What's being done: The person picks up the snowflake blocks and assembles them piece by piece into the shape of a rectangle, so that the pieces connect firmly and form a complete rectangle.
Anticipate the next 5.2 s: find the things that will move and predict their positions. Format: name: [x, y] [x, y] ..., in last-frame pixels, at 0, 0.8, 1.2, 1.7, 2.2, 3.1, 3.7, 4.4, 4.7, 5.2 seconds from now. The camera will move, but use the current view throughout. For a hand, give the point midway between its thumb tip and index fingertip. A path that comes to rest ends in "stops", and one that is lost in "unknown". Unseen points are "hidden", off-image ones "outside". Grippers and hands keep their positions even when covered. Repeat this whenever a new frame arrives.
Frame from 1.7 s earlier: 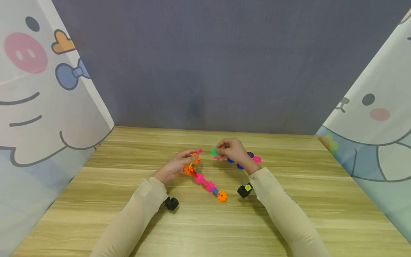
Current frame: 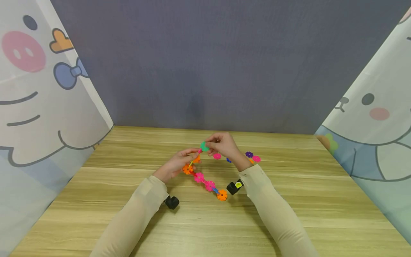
teal snowflake block: [205, 146] [206, 147] [205, 148] [204, 149] [195, 147] stops
pink snowflake block: [217, 156] [217, 156] [217, 156] [217, 156] [217, 156] [217, 156] [211, 152] [206, 149] stops
left hand: [198, 153] [200, 154] [200, 154] [199, 156] [193, 154] [190, 149] [192, 149] stops
right hand: [204, 144] [205, 145] [204, 146] [202, 147] [210, 147] [216, 160] [212, 154] [208, 153] stops

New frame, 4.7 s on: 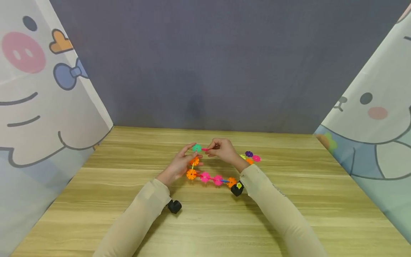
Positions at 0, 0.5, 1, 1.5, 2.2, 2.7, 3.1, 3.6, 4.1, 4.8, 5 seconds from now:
teal snowflake block: [196, 148] [196, 149] [196, 150] [195, 151] [194, 149] [192, 151] [190, 151] [188, 150] stops
pink snowflake block: [205, 149] [203, 150] [203, 150] [202, 151] [201, 150] [199, 151] [197, 152] stops
right hand: [206, 153] [205, 153] [204, 154] [203, 155] [201, 154] [211, 152] [222, 155] [227, 154] [226, 156] [224, 155] [221, 153]

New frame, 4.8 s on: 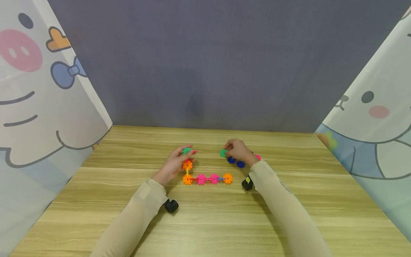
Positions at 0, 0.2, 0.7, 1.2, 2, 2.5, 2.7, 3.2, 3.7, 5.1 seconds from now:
teal snowflake block: [223, 153] [221, 153] [209, 152] [205, 151] [205, 154] [205, 154] [204, 153] [203, 153] [204, 154] [203, 158]
left hand: [190, 149] [189, 149] [192, 150] [194, 150] [194, 151] [196, 153] [196, 152] [195, 152] [196, 152] [197, 156]
right hand: [224, 154] [221, 153] [210, 152] [206, 152] [205, 154] [205, 154] [205, 154] [203, 154] [208, 150] [230, 162]

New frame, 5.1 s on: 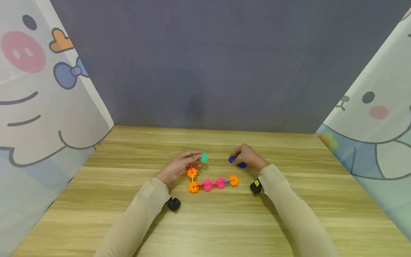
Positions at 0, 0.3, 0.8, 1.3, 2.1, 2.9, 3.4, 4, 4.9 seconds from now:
teal snowflake block: hidden hidden hidden hidden hidden [193, 158] [193, 164] [192, 165] [188, 167]
dark blue snowflake block: [232, 159] [231, 159] [225, 157] [218, 156] [213, 157] [212, 157] [212, 157] [210, 156] [207, 159]
right hand: [231, 162] [231, 162] [227, 159] [220, 158] [214, 159] [214, 158] [212, 158] [222, 154] [245, 167]

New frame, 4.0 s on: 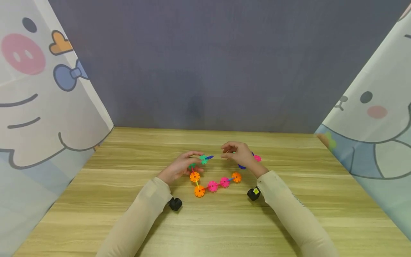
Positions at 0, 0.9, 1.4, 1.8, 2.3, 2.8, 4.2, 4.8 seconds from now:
teal snowflake block: [192, 166] [188, 168] [188, 168] [187, 168] [185, 169] [184, 170] [184, 170] [185, 174]
teal snowflake block: [204, 159] [200, 162] [199, 162] [198, 163] [198, 164] stops
dark blue snowflake block: [242, 166] [241, 165] [242, 165] [242, 165] [240, 165] [234, 164] [213, 157] [208, 157]
right hand: [221, 154] [244, 167] [243, 168] [244, 169] [241, 165] [235, 164] [213, 157] [208, 157]

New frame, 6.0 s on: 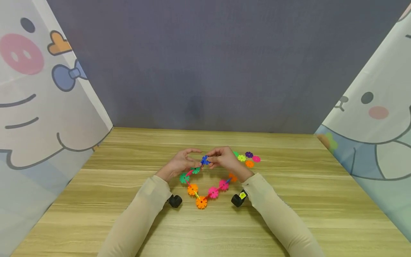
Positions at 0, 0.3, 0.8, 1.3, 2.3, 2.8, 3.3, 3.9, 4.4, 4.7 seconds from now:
bright green snowflake block: [236, 153] [236, 153] hidden hidden [235, 154] [233, 154] [232, 153] [226, 154] [218, 154] [214, 153]
right hand: [206, 159] [205, 160] [208, 156] [225, 146] [233, 153] [233, 156] [232, 157] [227, 153] [219, 152] [215, 153]

